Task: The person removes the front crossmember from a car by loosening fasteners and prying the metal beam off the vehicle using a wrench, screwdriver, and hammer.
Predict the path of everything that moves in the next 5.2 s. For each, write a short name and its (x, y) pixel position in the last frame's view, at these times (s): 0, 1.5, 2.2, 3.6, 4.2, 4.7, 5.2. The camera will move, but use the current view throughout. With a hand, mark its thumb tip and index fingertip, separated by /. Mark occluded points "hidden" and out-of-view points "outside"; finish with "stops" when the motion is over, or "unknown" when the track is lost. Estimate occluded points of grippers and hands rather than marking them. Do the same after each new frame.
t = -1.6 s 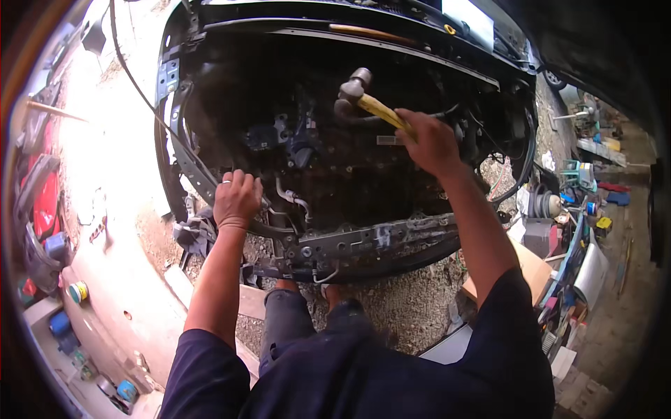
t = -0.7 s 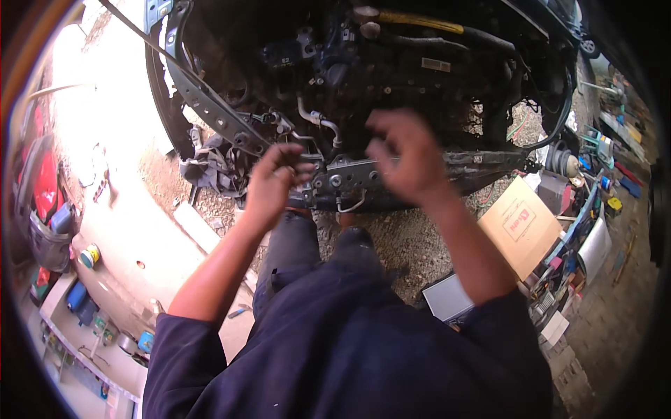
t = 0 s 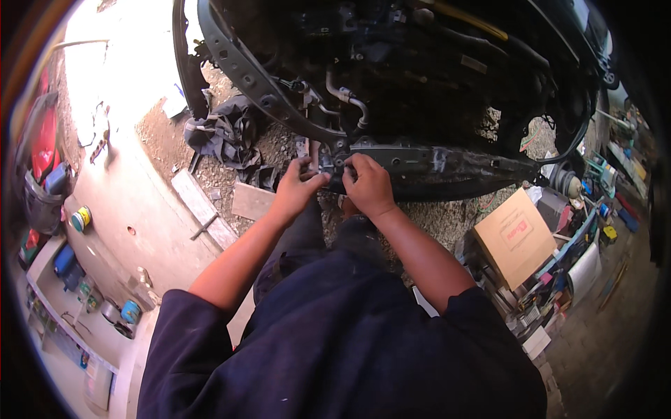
left hand: (321, 174)/(314, 161) (332, 161)/(337, 164) (336, 174)/(333, 157) (333, 165)/(328, 159) (329, 163)/(326, 158) (332, 168)/(332, 162) (394, 136)/(383, 114)
right hand: (348, 170)/(350, 164) (341, 171)/(341, 163) (387, 151)/(395, 141) (433, 145)/(434, 152) stops

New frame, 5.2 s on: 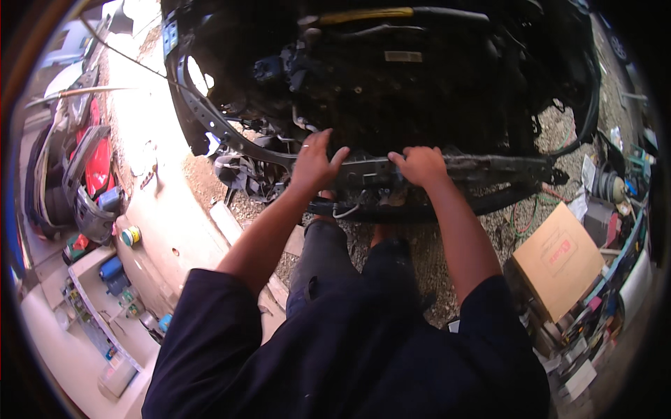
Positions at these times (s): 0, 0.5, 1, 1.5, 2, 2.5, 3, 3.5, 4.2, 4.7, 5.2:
left hand: (346, 151)/(332, 132) (363, 163)/(344, 167) (364, 164)/(345, 169) (371, 162)/(356, 168) (371, 164)/(353, 163) (368, 162)/(351, 167) (369, 163)/(355, 169) (370, 161)/(354, 167) (368, 160)/(351, 164) (366, 152)/(345, 147) (364, 150)/(341, 145)
right hand: (393, 155)/(407, 159) (399, 158)/(416, 166) (399, 157)/(416, 164) (405, 159)/(419, 159) (308, 180)/(307, 174) (311, 181)/(312, 173) (305, 183)/(306, 180) (302, 182)/(302, 179) (414, 238)/(413, 235) (378, 306)/(379, 306) (369, 321)/(368, 319)

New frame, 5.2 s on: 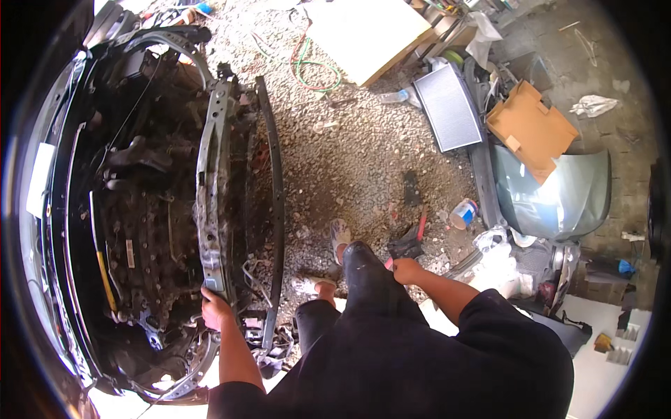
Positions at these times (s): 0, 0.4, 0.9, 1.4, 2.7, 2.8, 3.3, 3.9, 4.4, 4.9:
ratchet wrench with long extension: (342, 102) (342, 102) (342, 102) (342, 102) (342, 102) (325, 123) (355, 133) (365, 202) (315, 271) (291, 340)
left hand: (204, 286)/(208, 298) (201, 296)/(197, 307) (177, 172)/(174, 192) (171, 202)/(169, 211) (167, 209)/(174, 199) (151, 221)/(155, 219) (190, 161)/(189, 174) (371, 214)/(355, 191) (321, 289)/(306, 268) (283, 361)/(271, 341)
right hand: (395, 271)/(395, 270) (403, 210)/(407, 211) (348, 117)/(354, 119) (339, 111)/(345, 104) (338, 114)/(341, 115) (324, 131)/(331, 130) (353, 134)/(355, 136) (385, 207)/(361, 198) (321, 253)/(322, 252) (308, 344)/(286, 327)

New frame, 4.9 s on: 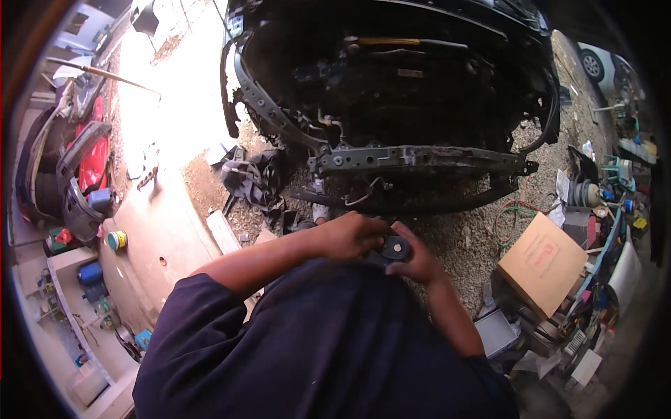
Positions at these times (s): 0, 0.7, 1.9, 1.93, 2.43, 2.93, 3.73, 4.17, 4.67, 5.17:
ratchet wrench with long extension: (394, 249) (321, 199) (340, 216) (340, 214) (338, 208) (345, 205) (350, 206) (335, 214) (340, 204) (333, 211)
left hand: (379, 244)/(390, 230) (329, 219)/(330, 199) (307, 243)/(305, 230) (307, 245)/(306, 235) (312, 249)/(310, 245) (318, 253)/(316, 250) (329, 256)/(327, 248) (276, 241)/(278, 235) (309, 258)/(304, 249) (276, 217)/(285, 203)
right hand: (385, 263)/(386, 238) (327, 205)/(332, 201) (335, 232)/(329, 228) (335, 231)/(328, 227) (335, 224)/(325, 222) (340, 223)/(329, 221) (336, 220)/(324, 219) (322, 222)/(319, 224) (332, 221)/(329, 226) (329, 222)/(327, 226)

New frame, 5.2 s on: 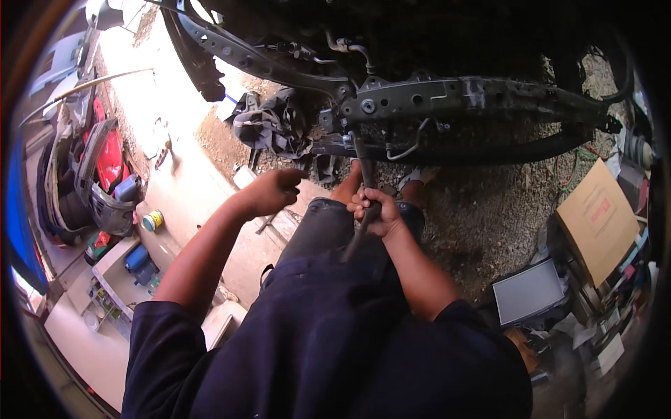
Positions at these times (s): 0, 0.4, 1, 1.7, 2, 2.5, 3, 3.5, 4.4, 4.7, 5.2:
ratchet wrench with long extension: (370, 193) (370, 182) (370, 182) (372, 178) (367, 169) (371, 165) (364, 175) (363, 188) (364, 184) stops
left hand: (293, 199)/(304, 174) (330, 219)/(327, 183) (360, 217)/(358, 203) (361, 222)/(357, 214) (357, 224)/(350, 212) (359, 232)/(352, 217) (350, 221)/(348, 208) (347, 220)/(344, 205) (360, 222)/(352, 207) (351, 220)/(348, 208) (351, 223)/(348, 209)
right hand: (368, 190)/(366, 195) (359, 186)/(369, 187) (367, 191)/(369, 188) (361, 173)/(370, 178) (358, 174)/(366, 175) (361, 171)/(364, 175) (359, 184)/(360, 180) (362, 214)/(361, 194) (359, 200)/(361, 193) (354, 212)/(361, 193) (356, 214)/(367, 193)

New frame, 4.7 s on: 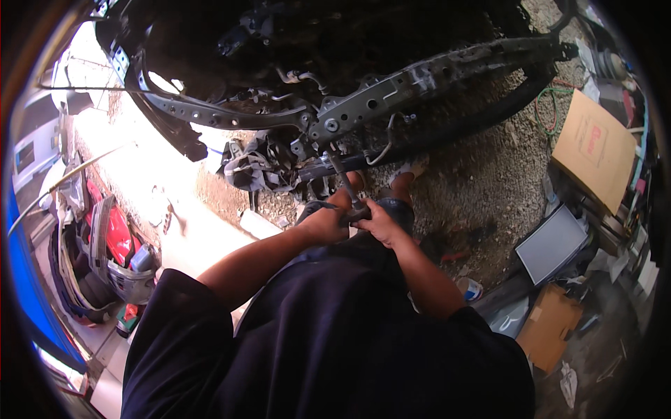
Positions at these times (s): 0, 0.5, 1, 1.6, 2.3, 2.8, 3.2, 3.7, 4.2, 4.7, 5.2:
ratchet wrench with long extension: (352, 197) (356, 194) (361, 191) (360, 192) (353, 190) (451, 198) (537, 252) (551, 294) (558, 272) (559, 279) (574, 274)
left hand: (349, 230)/(344, 220) (351, 233)/(345, 222) (358, 229)/(349, 213) (358, 233)/(351, 214) (359, 231)/(366, 211) (362, 228)/(363, 214) (409, 220)/(418, 204) (567, 205)/(570, 198) (634, 213)/(634, 210) stops
right hand: (351, 222)/(352, 204) (354, 224)/(358, 201) (362, 218)/(366, 200) (362, 203)/(361, 200) (352, 213)/(354, 210) (444, 227)/(443, 221) (535, 267)/(531, 252) (551, 297)/(542, 294) (557, 279)/(552, 279) (562, 283)/(556, 284) (577, 277)/(572, 278)

